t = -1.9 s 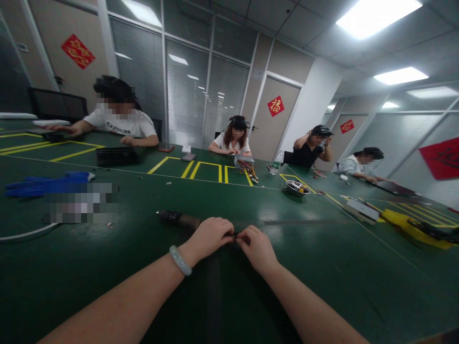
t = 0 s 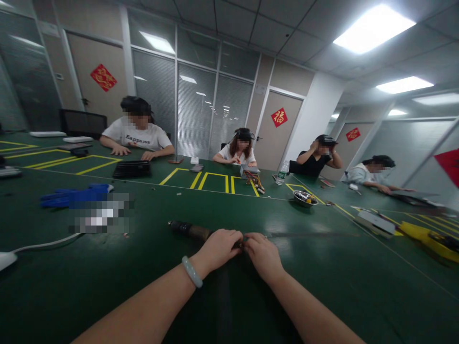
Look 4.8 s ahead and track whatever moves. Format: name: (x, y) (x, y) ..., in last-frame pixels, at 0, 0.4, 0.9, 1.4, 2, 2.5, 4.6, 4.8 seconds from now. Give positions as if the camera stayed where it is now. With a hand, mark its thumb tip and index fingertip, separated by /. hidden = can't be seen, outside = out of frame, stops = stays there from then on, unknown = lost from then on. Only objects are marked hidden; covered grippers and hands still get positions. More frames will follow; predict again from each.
black corded electric screwdriver: (207, 235) (210, 236) (271, 242) (321, 247) (327, 249) (327, 249) (237, 230) (219, 232)
left hand: (240, 251)/(241, 244) (236, 252)/(246, 237) (236, 251)/(237, 225) (236, 250)/(234, 230) (231, 253)/(236, 234) (232, 253)/(236, 234) (246, 259)/(249, 224) (239, 249)/(240, 221)

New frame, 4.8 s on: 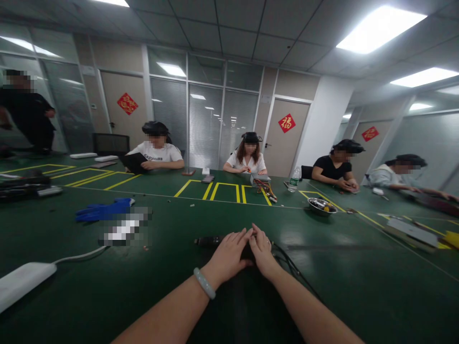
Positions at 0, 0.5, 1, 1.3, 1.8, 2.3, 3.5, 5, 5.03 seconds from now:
black corded electric screwdriver: (233, 245) (228, 243) (220, 241) (222, 243) (221, 242) (221, 243) (221, 243) (277, 251) (285, 252)
left hand: (254, 263)/(254, 233) (256, 256)/(254, 238) (246, 250)/(244, 238) (252, 259)/(256, 243) (250, 256)/(257, 252) (251, 257)/(257, 251) (251, 257)/(256, 252) (246, 259)/(252, 233) (246, 259)/(252, 233)
right hand: (252, 239)/(252, 225) (284, 253)/(288, 256) (276, 254)/(281, 256) (276, 255)/(277, 257) (266, 258)/(267, 261) (265, 258)/(267, 261) (263, 256)/(266, 261) (317, 259)/(318, 261) (325, 260)/(327, 263)

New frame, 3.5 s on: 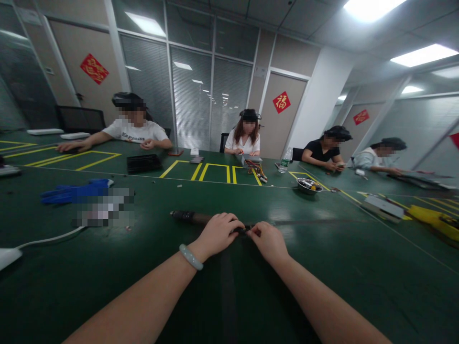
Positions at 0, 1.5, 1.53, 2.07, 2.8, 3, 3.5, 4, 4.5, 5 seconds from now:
black corded electric screwdriver: (207, 221) (265, 226) (272, 227) (289, 229) (328, 234) (328, 234) (328, 234) (328, 234) (328, 234) (324, 232)
left hand: (238, 233)/(244, 228) (234, 235)/(240, 211) (234, 235)/(240, 211) (234, 234)/(236, 221) (229, 243)/(239, 226) (226, 245)/(239, 230) (223, 247)/(238, 232) (226, 246)/(239, 231) (233, 233)/(236, 220) (233, 233)/(236, 221)
right hand: (251, 232)/(253, 236) (301, 232)/(302, 234) (308, 233)/(309, 235) unknown

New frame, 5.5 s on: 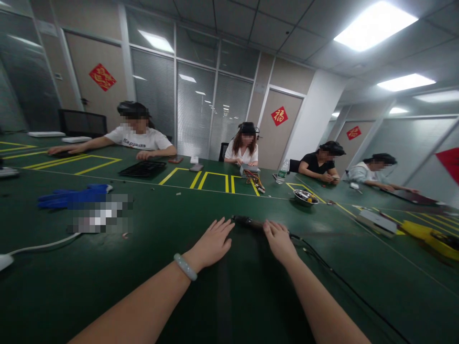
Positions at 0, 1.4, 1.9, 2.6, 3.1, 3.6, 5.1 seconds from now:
black corded electric screwdriver: (264, 227) (215, 230) (204, 227) (201, 232) (206, 233) stops
left hand: (232, 240)/(236, 224) (235, 246)/(237, 226) (229, 241)/(229, 227) (228, 241)/(227, 232) (233, 243)/(235, 235) (235, 244)/(236, 238) (237, 244)/(238, 242)
right hand: (266, 226)/(265, 222) (248, 245)/(243, 240) (265, 263)/(267, 250) (269, 238)/(264, 238) (245, 241)/(242, 236) (248, 244)/(248, 244) (244, 245)/(243, 245)

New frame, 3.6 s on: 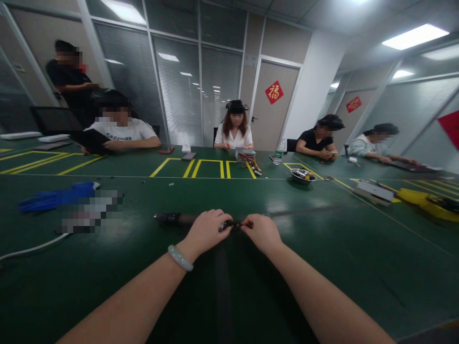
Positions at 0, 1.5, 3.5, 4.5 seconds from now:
black corded electric screwdriver: (194, 222) (193, 222) hidden (339, 224)
left hand: (230, 227)/(232, 222) (233, 228)/(234, 226) (227, 231)/(233, 212) (227, 236)/(234, 222)

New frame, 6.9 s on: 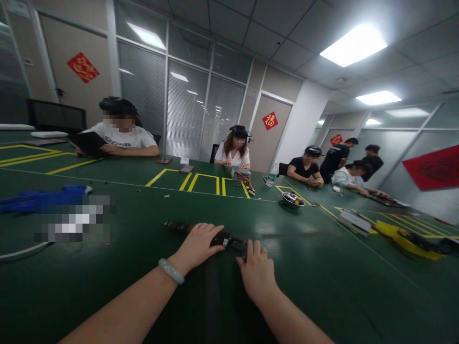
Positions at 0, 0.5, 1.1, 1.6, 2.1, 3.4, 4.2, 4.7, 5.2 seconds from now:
left hand: (225, 247)/(225, 227) (219, 245)/(219, 231) (224, 246)/(229, 233) (225, 247)/(231, 239) (229, 245)/(231, 243) (231, 246)/(232, 245) (233, 241)/(231, 243) (233, 241)/(232, 243) (226, 252)/(229, 227)
right hand: (239, 257)/(246, 241) (246, 241)/(251, 242) (251, 243)/(251, 246) (242, 247)/(240, 248) (241, 247)/(241, 249) (238, 248)/(239, 248) (237, 245)/(236, 245) stops

